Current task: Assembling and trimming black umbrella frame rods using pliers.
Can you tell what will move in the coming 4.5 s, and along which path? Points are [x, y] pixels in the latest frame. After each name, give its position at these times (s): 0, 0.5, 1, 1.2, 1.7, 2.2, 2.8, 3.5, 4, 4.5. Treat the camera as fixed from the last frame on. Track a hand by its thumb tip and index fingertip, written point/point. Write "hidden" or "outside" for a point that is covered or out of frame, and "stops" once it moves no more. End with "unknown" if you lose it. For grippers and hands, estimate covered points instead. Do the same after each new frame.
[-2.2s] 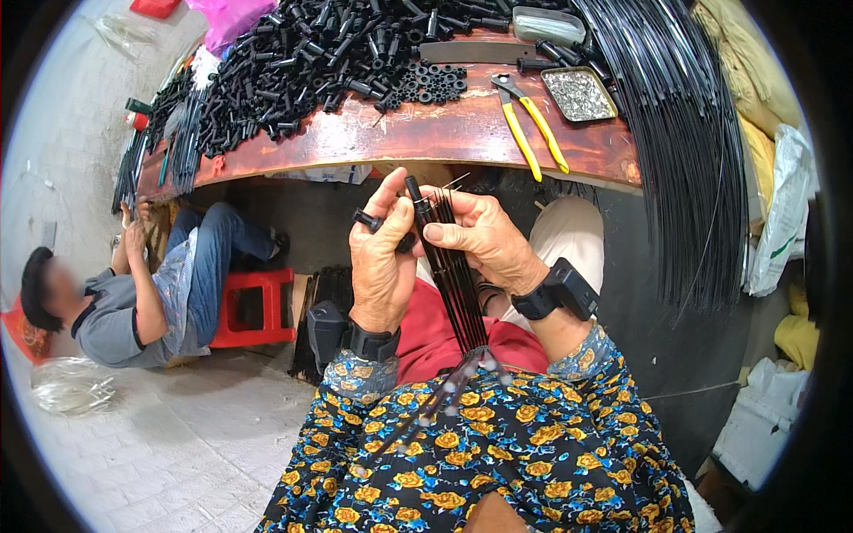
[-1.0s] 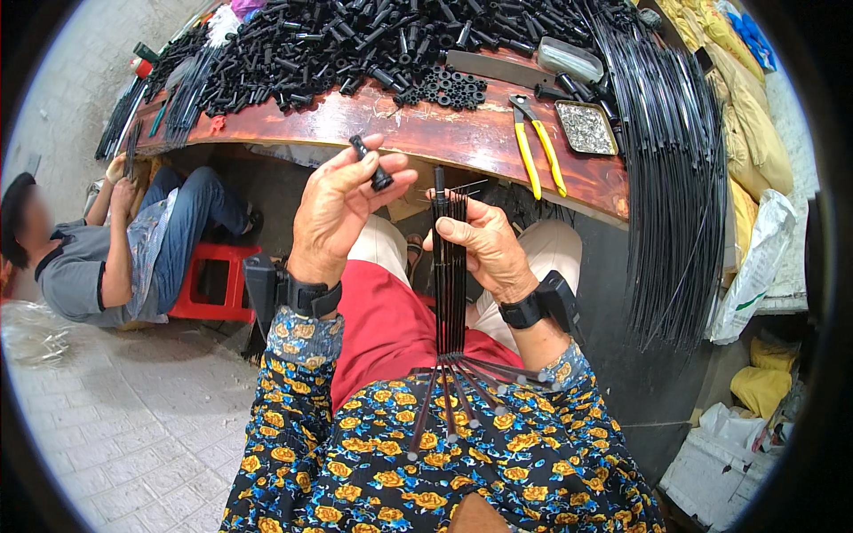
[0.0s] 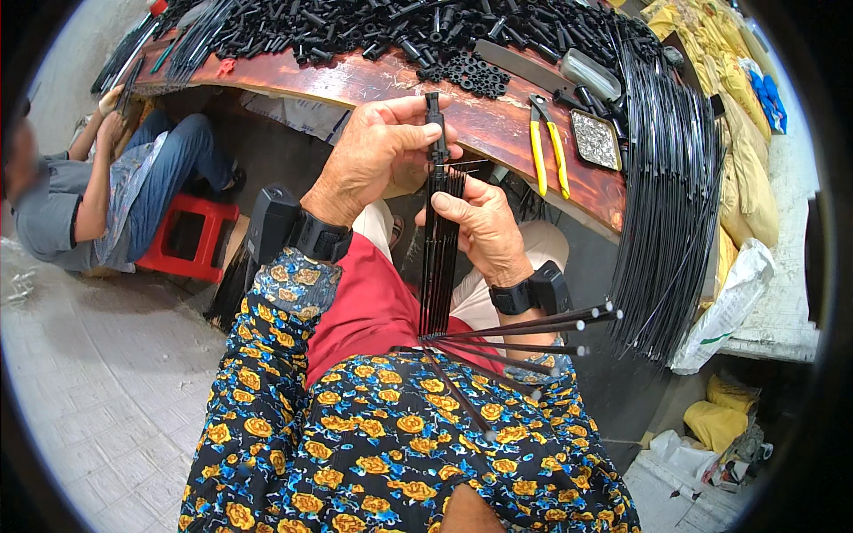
bundle of black umbrella ribs: [437, 266] [441, 264] [442, 262] [442, 261] [443, 260] [441, 255] [454, 253] [456, 249] [413, 224] [425, 215]
black plastic runner sleeve: [436, 129] [437, 136] [441, 137] [445, 142] [444, 139] [431, 139] [435, 142] [452, 127] [424, 111] [434, 108]
left hand: [435, 125]/[448, 103] [435, 139]/[454, 107] [438, 140]/[452, 98] [443, 169]/[459, 104] [438, 183]/[465, 126] [423, 186]/[450, 126] [422, 198]/[443, 118] [446, 237]/[443, 183] [429, 146]/[421, 134] [429, 135]/[424, 133]
right hand: [438, 195]/[432, 190] [440, 197]/[433, 192] [440, 194]/[434, 189] [443, 196]/[434, 185] [442, 197]/[431, 185] [436, 201]/[425, 187] [434, 214]/[415, 194] [437, 187]/[433, 155] [415, 177]/[417, 131] [434, 177]/[440, 200]

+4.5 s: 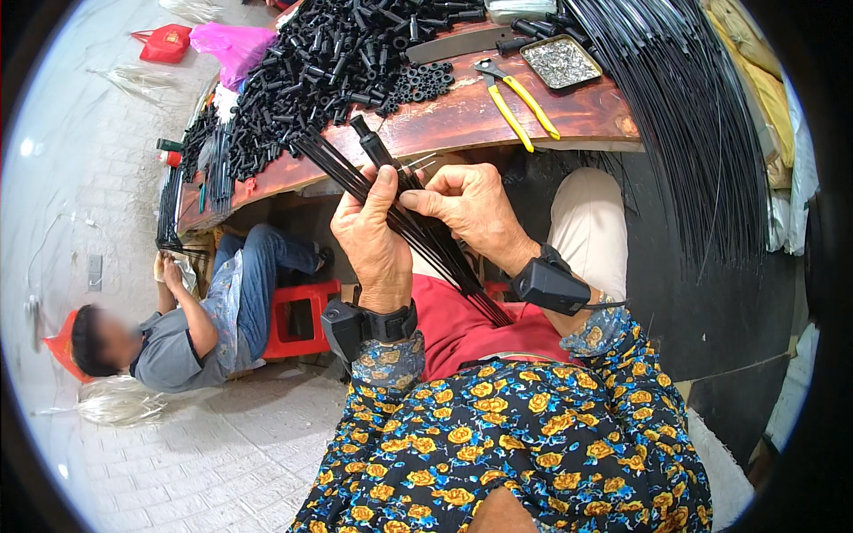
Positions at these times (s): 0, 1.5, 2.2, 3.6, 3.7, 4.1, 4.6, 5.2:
bundle of black umbrella ribs: [420, 233] [413, 236] [421, 231] [399, 248] [400, 252] [400, 253] [401, 250] [404, 245]
black plastic runner sleeve: [375, 148] [371, 148] [371, 147] [342, 167] [339, 172] [342, 176] [349, 179] [360, 171]
left hand: [382, 171]/[383, 170] [374, 167]/[385, 166] [372, 159]/[387, 163] [349, 187]/[366, 184] [348, 189]/[367, 187] [331, 194]/[367, 175] [337, 199]/[375, 182] [351, 189]/[405, 177]
right hand: [407, 200]/[431, 214] [401, 194]/[418, 215] [403, 185]/[419, 211] [371, 203]/[387, 224] [370, 210]/[384, 225] [371, 213]/[379, 206] [381, 222]/[406, 217] [398, 232]/[402, 205]

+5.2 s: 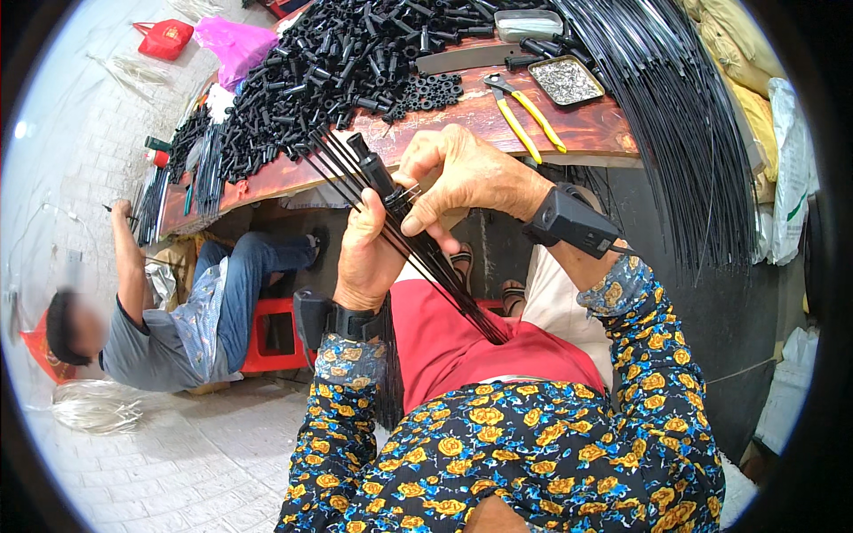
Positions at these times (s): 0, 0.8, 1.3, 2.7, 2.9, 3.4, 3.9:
bundle of black umbrella ribs: [416, 248] [418, 234] [423, 256] [408, 251] [397, 256] [392, 244] [410, 241]
black plastic runner sleeve: [375, 169] [377, 162] [371, 178] [363, 185] [350, 189] [348, 182] [368, 175]
yellow-handled pliers: [520, 113] [520, 113] [520, 113] [520, 113] [515, 109] [500, 138] [462, 206]
left hand: [364, 187]/[417, 179] [356, 189]/[419, 181] [364, 200]/[402, 171] [351, 208]/[414, 205] [343, 215]/[397, 225] [326, 206]/[400, 193] [332, 200]/[425, 179]
right hand: [413, 233]/[416, 206] [411, 207]/[415, 197] [406, 215]/[409, 200] [460, 181]/[466, 176] [507, 149]/[534, 109] [522, 175]/[488, 154] [502, 221]/[473, 168]

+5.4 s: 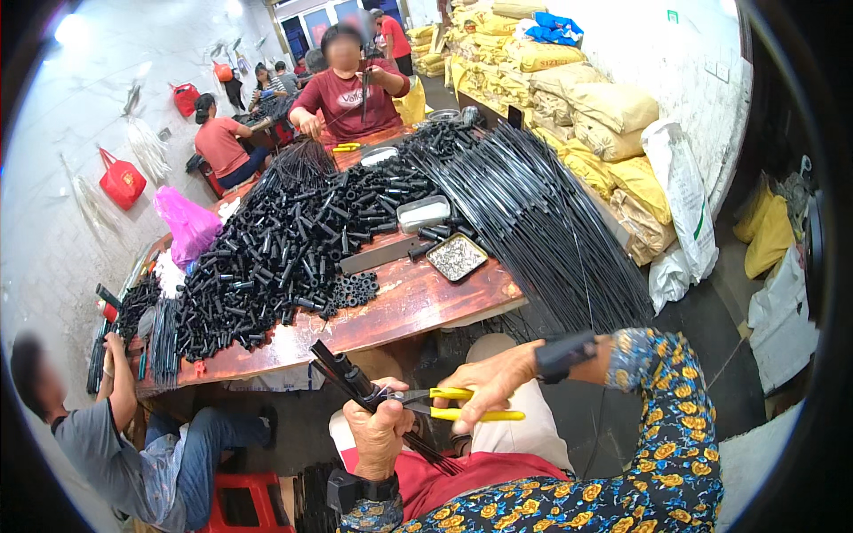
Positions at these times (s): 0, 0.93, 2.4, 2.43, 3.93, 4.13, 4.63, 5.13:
bundle of black umbrella ribs: [384, 416] [388, 412] [373, 413] [372, 413] [356, 422] [356, 415] [364, 425] [372, 425]
black plastic runner sleeve: [356, 380] [359, 377] [336, 370] [331, 371] [316, 383] [321, 376] [326, 392] [337, 395]
yellow-handled pliers: [449, 404] [456, 392] [413, 379] [410, 380] [347, 355] [350, 345] [359, 356] [354, 351]
left hand: [399, 403]/[402, 387] [396, 404]/[398, 373] [314, 382]/[389, 369] [309, 384]/[384, 370] [293, 401]/[358, 374] [307, 393]/[363, 368] [311, 405]/[351, 376] [315, 406]/[362, 367]
right hand: [470, 434]/[458, 435] [473, 430]/[484, 416] [448, 367]/[448, 357] [443, 370]/[444, 360] [350, 408]/[340, 386] [356, 402]/[349, 381] [355, 408]/[343, 385] [363, 403]/[352, 383]

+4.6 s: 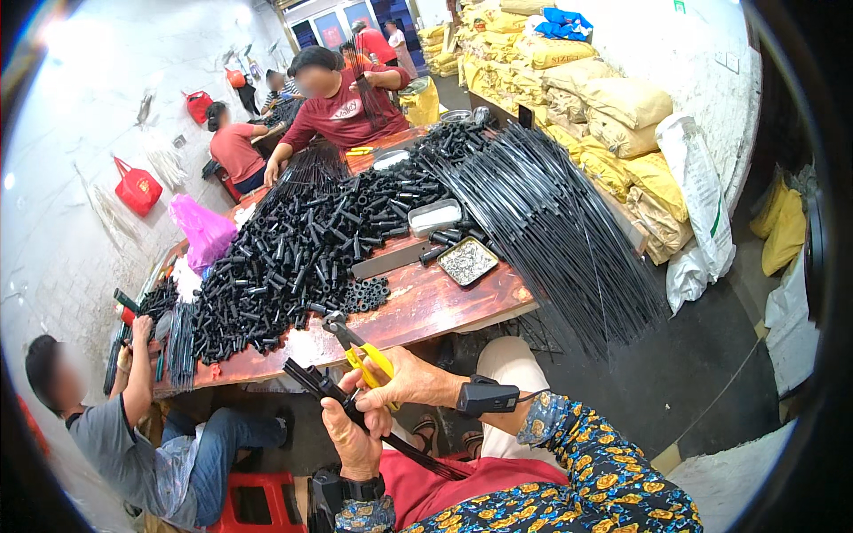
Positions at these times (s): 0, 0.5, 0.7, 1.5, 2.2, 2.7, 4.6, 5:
black plastic runner sleeve: [333, 392] [343, 394] [343, 392] [328, 378] [331, 376] [335, 378] [357, 398] [349, 394]
yellow-handled pliers: [364, 357] [357, 353] [360, 347] [412, 373] [406, 370] [415, 375] [452, 414] [428, 382]
left hand: [317, 404]/[359, 376] [322, 405]/[368, 367] [324, 404]/[370, 367] [298, 396]/[365, 362] [301, 391]/[372, 364] [305, 395]/[373, 367] [390, 416]/[386, 381] [391, 410]/[387, 378]
right hand: [360, 407]/[350, 385] [368, 402]/[359, 383] [370, 404]/[358, 385] [452, 377]/[414, 348] [444, 362]/[404, 335] [451, 365]/[431, 346] [477, 449]/[471, 442] [461, 376]/[430, 352]

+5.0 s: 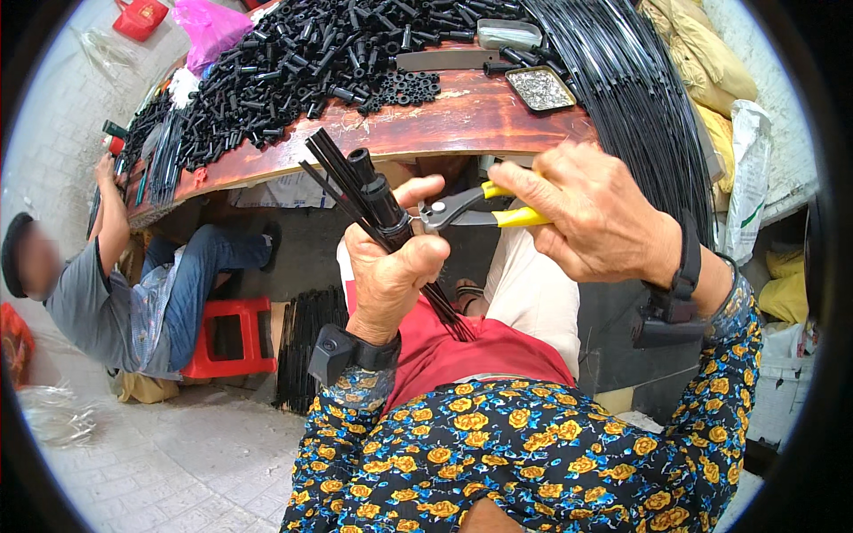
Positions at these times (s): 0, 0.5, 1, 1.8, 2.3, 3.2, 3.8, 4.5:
bundle of black umbrella ribs: [400, 251] [399, 240] [401, 239] [406, 236] [407, 232] [407, 225] [378, 247] [387, 229]
black plastic runner sleeve: [380, 197] [382, 187] [379, 188] [383, 181] [381, 173] [378, 161] [358, 175] [374, 165]
yellow-handled pliers: [496, 205] [498, 204] [493, 196] [495, 213] [475, 204] [478, 192] [497, 162] [561, 59]
left hand: [443, 232]/[435, 186] [442, 224]/[438, 181] [437, 222]/[440, 183] [319, 197]/[446, 180] unknown
right hand: [538, 211]/[515, 164] [529, 231]/[514, 167] [529, 218]/[529, 159] [532, 235]/[515, 206] [510, 223]/[494, 163] [505, 196]/[514, 171] [490, 179]/[499, 170] [566, 83]/[568, 77]

